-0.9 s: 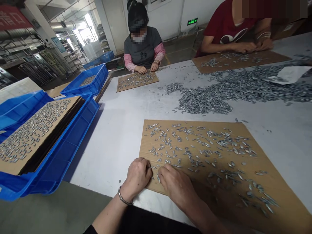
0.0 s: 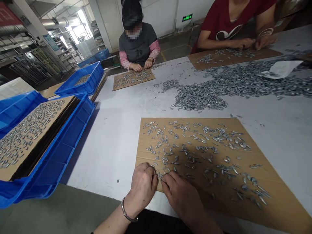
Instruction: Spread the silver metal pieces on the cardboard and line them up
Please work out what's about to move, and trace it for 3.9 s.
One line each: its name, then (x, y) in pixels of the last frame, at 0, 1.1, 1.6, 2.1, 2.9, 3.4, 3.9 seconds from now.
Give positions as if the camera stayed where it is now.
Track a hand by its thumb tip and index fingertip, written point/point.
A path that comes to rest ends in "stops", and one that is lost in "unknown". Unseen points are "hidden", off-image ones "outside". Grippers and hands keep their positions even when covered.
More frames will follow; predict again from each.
left hand: (154, 174)/(155, 180) (156, 180)/(158, 183) (154, 180)/(158, 184) (144, 166)/(147, 171) (152, 158)/(154, 163) (147, 158)/(148, 163) (145, 159)/(147, 165)

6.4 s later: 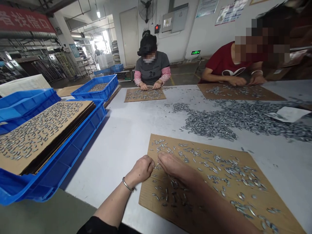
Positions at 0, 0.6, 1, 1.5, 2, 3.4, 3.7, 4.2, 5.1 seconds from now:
left hand: (152, 165)/(154, 170) (152, 168)/(154, 171) (153, 164)/(153, 168) (153, 164)/(153, 168) (152, 164)/(153, 167) (152, 163)/(153, 167) (157, 167)/(159, 172) (171, 180)/(169, 184) (167, 179)/(169, 183)
right hand: (163, 159)/(160, 163) (159, 159)/(159, 161) (159, 158)/(160, 160) (167, 178)/(166, 182) (167, 170)/(167, 176) (180, 172)/(181, 181) (180, 181)/(179, 188) (188, 180)/(187, 186) (184, 190)/(184, 199)

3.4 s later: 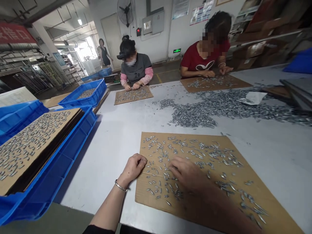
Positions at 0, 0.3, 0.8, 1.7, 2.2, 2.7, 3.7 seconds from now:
small silver metal pieces: (187, 164) (193, 165) (198, 165) (197, 167) (194, 167) (194, 168) (207, 168)
left hand: (145, 161)/(146, 165) (149, 164)/(151, 169) (163, 174)/(162, 178) (159, 174)/(161, 178) (155, 179)/(157, 185) (151, 182)/(153, 186) (173, 190)/(173, 195)
right hand: (170, 165)/(172, 173) (171, 174)/(172, 181) (178, 171)/(178, 178) (175, 182)/(176, 190) (172, 186)/(173, 193) (169, 185)/(171, 193) (195, 200)/(196, 211)

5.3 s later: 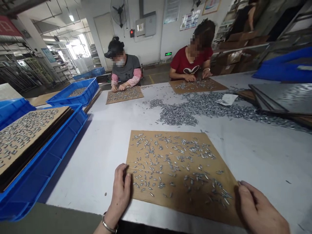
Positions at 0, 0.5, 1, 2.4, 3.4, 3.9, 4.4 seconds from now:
brown cardboard sheet: (175, 166) (166, 165) stops
small silver metal pieces: (173, 162) (173, 162) (173, 162) (153, 154) (154, 155) (153, 155) (149, 154)
left hand: (129, 174)/(128, 166) (117, 169)/(117, 164) (130, 177)/(133, 177) (140, 183)/(140, 190) (140, 178)/(140, 184) (126, 166)/(129, 171) (127, 165)/(129, 171)

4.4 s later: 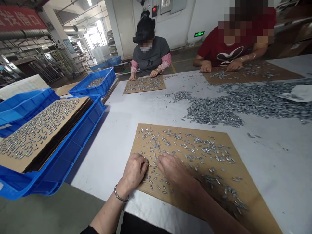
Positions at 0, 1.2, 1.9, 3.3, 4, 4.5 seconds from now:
left hand: (146, 162)/(148, 168) (139, 152)/(142, 155) (140, 151)/(143, 148) (135, 147)/(138, 149) stops

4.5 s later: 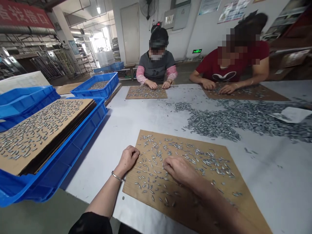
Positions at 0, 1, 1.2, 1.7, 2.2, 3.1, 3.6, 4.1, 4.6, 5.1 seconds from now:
left hand: (137, 152)/(140, 155) (137, 153)/(139, 156) (137, 153)/(140, 156) (137, 154)/(140, 156) (137, 153)/(140, 155) (138, 152)/(139, 155) (138, 152)/(139, 155) (138, 152)/(140, 155) (138, 150)/(139, 153) (171, 176)/(173, 182)
right hand: (166, 163)/(167, 169) (159, 161)/(159, 166) (157, 161)/(158, 166) (161, 167)/(162, 174) (168, 169)/(169, 176) (174, 173)/(173, 179) (168, 165)/(168, 170) (167, 170)/(167, 175) (181, 169)/(181, 176) (186, 185)/(185, 193)

